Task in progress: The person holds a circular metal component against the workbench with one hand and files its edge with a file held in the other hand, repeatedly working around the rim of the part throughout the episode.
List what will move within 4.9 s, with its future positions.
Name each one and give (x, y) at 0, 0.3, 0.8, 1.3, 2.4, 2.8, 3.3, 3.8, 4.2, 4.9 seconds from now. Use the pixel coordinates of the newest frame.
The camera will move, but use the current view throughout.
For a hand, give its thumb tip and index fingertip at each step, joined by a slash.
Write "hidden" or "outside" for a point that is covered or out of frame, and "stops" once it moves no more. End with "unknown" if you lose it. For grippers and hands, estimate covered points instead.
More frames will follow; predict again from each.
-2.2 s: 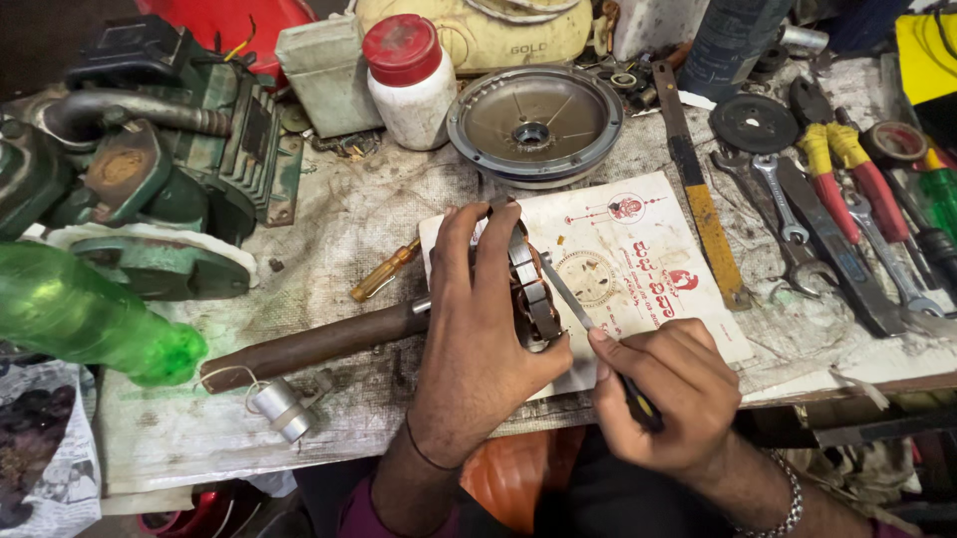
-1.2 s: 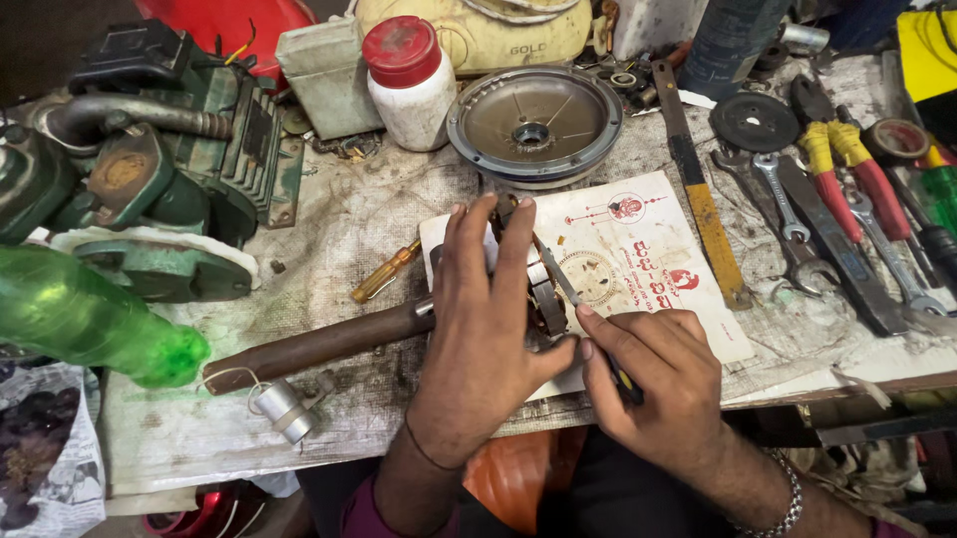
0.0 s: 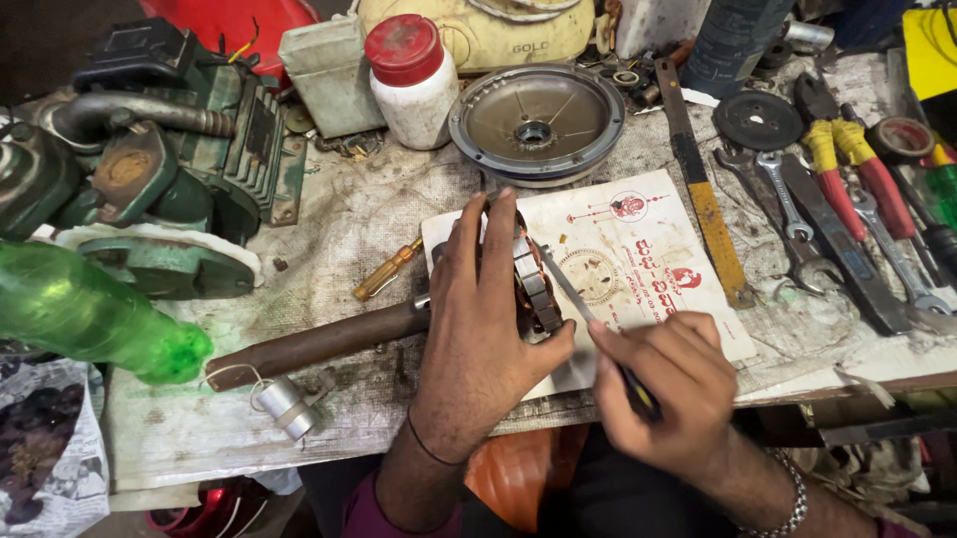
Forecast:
metal file with black and yellow handle: (595, 329) (584, 312) (594, 327) (588, 318) (583, 313) (596, 331) (583, 311) (587, 317) (586, 318) (596, 330)

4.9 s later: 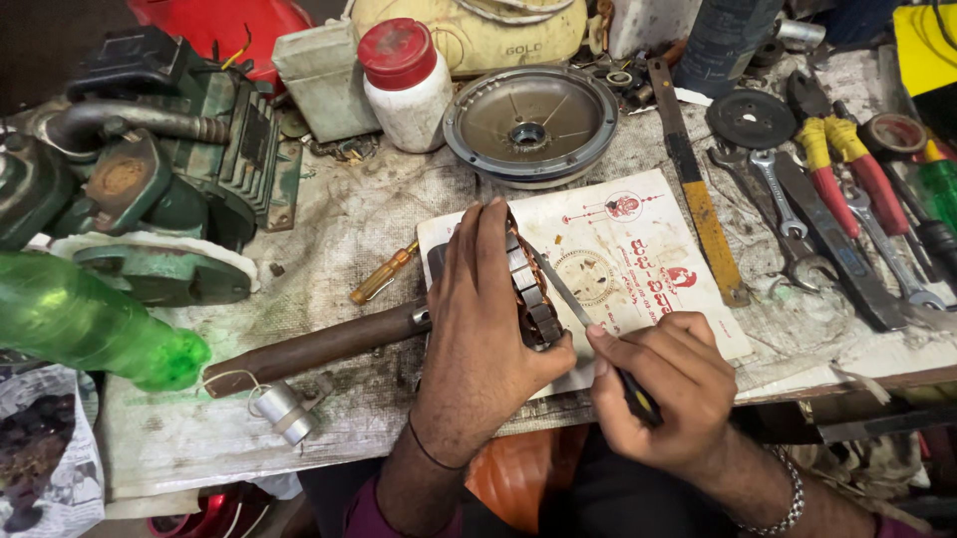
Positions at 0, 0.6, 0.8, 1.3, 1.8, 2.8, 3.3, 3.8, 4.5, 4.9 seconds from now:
metal file with black and yellow handle: (594, 330) (588, 322) (594, 338) (579, 313) (598, 339) (585, 317) (595, 332) (582, 318) (595, 336) (584, 315)
left hand: (569, 341)/(492, 197) (567, 340)/(494, 197) (568, 343)/(494, 200) (579, 339)/(491, 200) (564, 338)/(505, 211) (571, 350)/(502, 207) (569, 346)/(513, 209) (566, 341)/(509, 208) (572, 339)/(504, 200) (577, 337)/(501, 197)

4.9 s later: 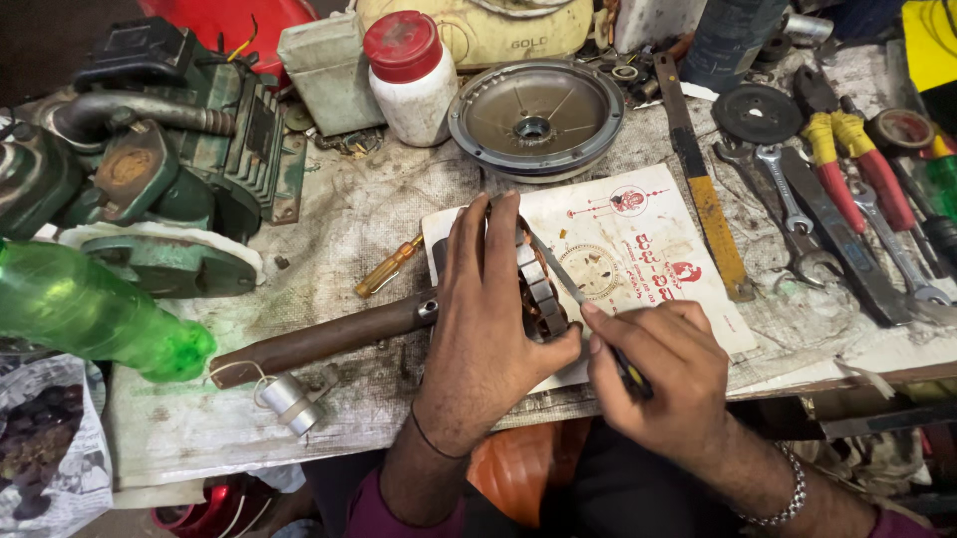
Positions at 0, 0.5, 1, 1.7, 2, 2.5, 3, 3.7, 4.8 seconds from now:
metal file with black and yellow handle: (588, 309) (591, 309) (594, 302) (595, 303) (592, 307) (598, 316) (589, 308) (601, 324) (583, 307)

